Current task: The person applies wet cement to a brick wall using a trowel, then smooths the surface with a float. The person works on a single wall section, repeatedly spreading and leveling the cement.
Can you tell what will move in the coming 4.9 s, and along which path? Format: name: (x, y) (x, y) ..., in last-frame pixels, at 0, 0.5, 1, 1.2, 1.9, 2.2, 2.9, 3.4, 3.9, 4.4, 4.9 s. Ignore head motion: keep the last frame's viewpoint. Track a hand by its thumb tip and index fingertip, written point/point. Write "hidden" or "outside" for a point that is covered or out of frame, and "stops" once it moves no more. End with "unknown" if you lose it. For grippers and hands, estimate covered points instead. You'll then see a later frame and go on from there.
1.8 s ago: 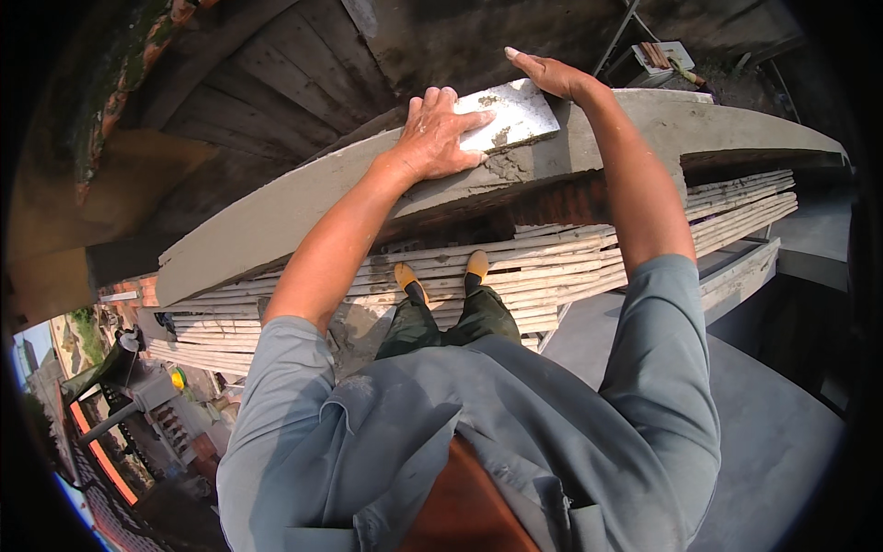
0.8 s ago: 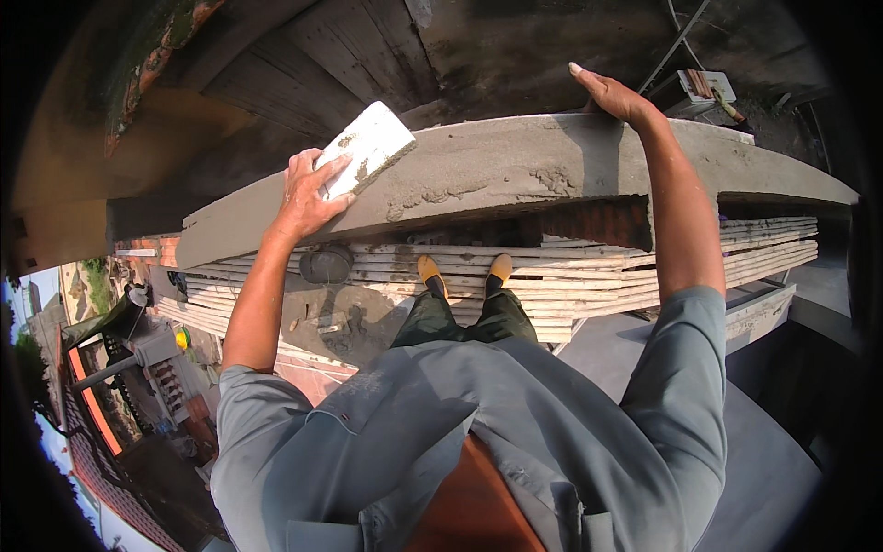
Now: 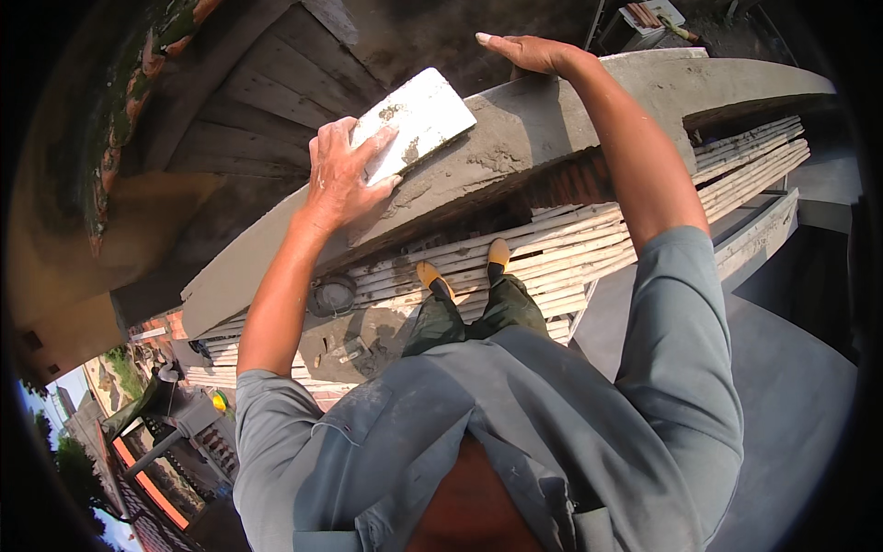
white rectangular foam float: (406, 130) (461, 104) (395, 134) (479, 122) (520, 110) (375, 157) (470, 124) (557, 94) (285, 203) (349, 191) (536, 117)
long metal straightedge: hidden hidden hidden hidden hidden hidden hidden (433, 120) (380, 148) (424, 124) (416, 126)
left hand: (391, 183)/(397, 130) (445, 154)/(457, 108) (389, 183)/(389, 136) (458, 173)/(468, 127) (497, 158)/(505, 116) (373, 203)/(374, 157) (461, 172)/(467, 127) (542, 141)/(548, 101) (296, 245)/(276, 211) (345, 243)/(333, 202) (525, 166)/(530, 126)
right hand: (476, 40)/(488, 48) (476, 38)/(488, 44) (475, 38)/(490, 44) (471, 38)/(485, 46) (477, 39)/(480, 43) (475, 42)/(487, 46) (470, 44)/(487, 48) (478, 39)/(502, 48) (485, 34)/(512, 56) (476, 44)/(502, 55) (479, 44)/(499, 53)

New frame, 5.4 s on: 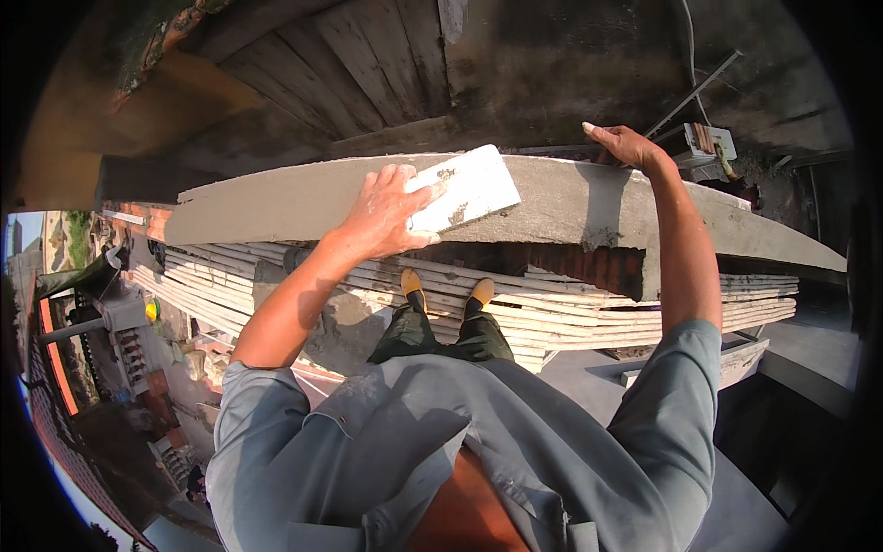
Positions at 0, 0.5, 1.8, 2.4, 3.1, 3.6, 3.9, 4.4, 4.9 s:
white rectangular foam float: (454, 193) (445, 200) (445, 200) (445, 200) (444, 200) (524, 241) (645, 357) (655, 384) (652, 381)
long metal straightedge: (469, 153) (501, 153) (478, 144) (406, 84) (415, 80) (414, 122) (434, 168) (462, 186) (477, 179)
left hand: (426, 238)/(437, 186) (394, 137)/(375, 153) (414, 151)/(404, 147) (307, 132)/(308, 105) (261, 150)/(260, 121) (281, 169)/(281, 128) (340, 198)/(334, 154) (365, 210)/(359, 181) (402, 196)/(402, 176)
right hand: (581, 125)/(591, 139) (567, 150)/(581, 151) (569, 127)/(589, 145) (527, 118)/(539, 81) (468, 231)/(445, 165) (521, 299)/(568, 233) (618, 371)/(671, 362) (637, 391)/(672, 384) (635, 388)/(667, 380)

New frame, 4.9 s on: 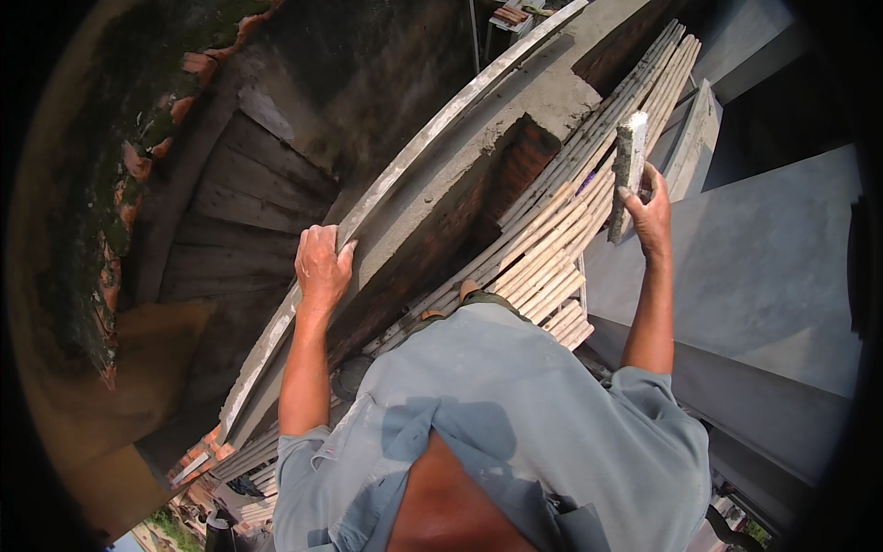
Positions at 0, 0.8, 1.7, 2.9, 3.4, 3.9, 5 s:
white rectangular foam float: (628, 175) (631, 187) (646, 200) (637, 178) (639, 166) (628, 149) (606, 143)
long metal straightedge: (382, 189) (372, 207) (379, 178) (342, 214) (308, 257) (304, 261) (322, 281)
left hand: (351, 246)/(338, 234) (354, 249)/(344, 237) (381, 192)/(369, 183) (331, 245)/(319, 229) (321, 254)/(309, 242) (323, 257)/(311, 246) (341, 279)/(330, 267)
right hand: (621, 191)/(639, 164) (625, 200)/(641, 177) (639, 212)/(656, 193) (633, 189)/(642, 167) (638, 172)/(644, 155) (630, 154)/(635, 135) (608, 150)/(612, 130)

